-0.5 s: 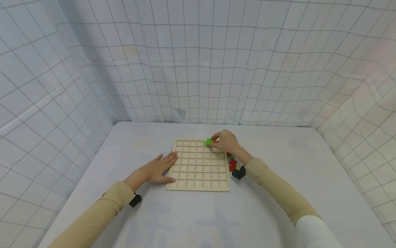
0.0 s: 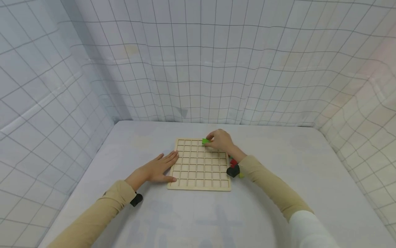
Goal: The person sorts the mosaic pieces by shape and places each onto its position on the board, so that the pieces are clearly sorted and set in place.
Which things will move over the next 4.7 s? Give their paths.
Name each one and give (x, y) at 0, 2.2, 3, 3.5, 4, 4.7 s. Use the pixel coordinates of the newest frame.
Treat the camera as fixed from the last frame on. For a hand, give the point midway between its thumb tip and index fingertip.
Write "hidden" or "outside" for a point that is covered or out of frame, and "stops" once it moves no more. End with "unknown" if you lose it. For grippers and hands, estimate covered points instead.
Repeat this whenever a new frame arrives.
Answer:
right hand: (199, 142) (196, 142) (210, 139) (219, 140) (224, 143) (228, 148)

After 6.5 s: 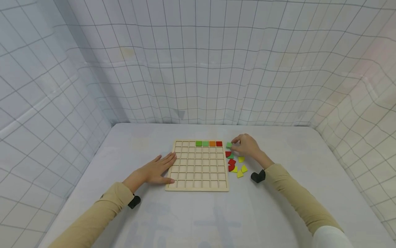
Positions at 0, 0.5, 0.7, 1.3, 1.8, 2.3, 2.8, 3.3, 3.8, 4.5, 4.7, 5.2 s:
light green square tile: (229, 145) (225, 143) (222, 142) (214, 141) (206, 141) (199, 143) (194, 143) stops
right hand: (225, 146) (221, 143) (218, 143) (209, 141) (202, 142) (195, 142) (189, 143) (187, 144) (187, 144) (189, 142) (192, 141) (201, 140)

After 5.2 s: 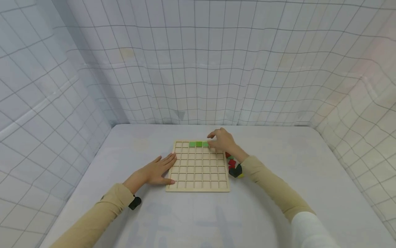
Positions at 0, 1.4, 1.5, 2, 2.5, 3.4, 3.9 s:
right hand: (201, 140) (228, 152) (229, 153) (230, 159) stops

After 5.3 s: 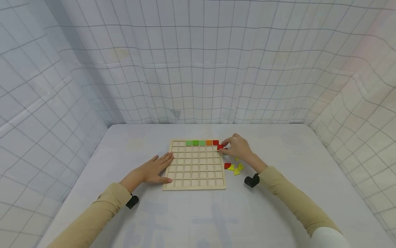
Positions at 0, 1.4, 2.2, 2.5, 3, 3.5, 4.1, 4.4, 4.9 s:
red square tile: (220, 147) (195, 141) (186, 141) (184, 141) stops
right hand: (214, 149) (189, 143) (180, 142) (179, 142) (177, 143) (176, 143) (177, 143) (181, 142) (192, 138)

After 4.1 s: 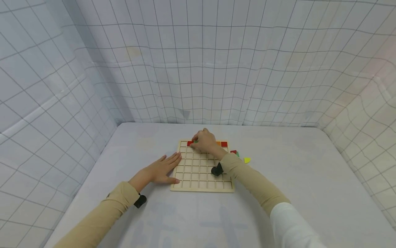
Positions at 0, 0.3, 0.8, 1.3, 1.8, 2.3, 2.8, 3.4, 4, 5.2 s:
sea green square tile: hidden hidden hidden (237, 155) (237, 155) (237, 155) (237, 155) (238, 155) (242, 155) (244, 149)
right hand: (185, 143) (189, 142) (201, 139) (213, 138) (224, 143) (231, 148) (232, 153) (233, 155) (236, 155) (240, 149)

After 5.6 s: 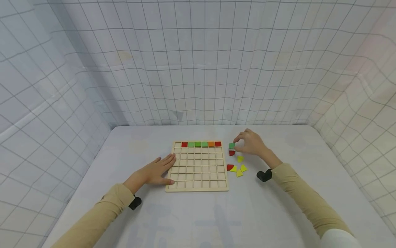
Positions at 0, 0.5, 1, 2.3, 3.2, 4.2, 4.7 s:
sea green square tile: (232, 146) (220, 144) (211, 145) (189, 145) (180, 144) stops
right hand: (228, 146) (217, 144) (208, 146) (186, 145) (176, 143) stops

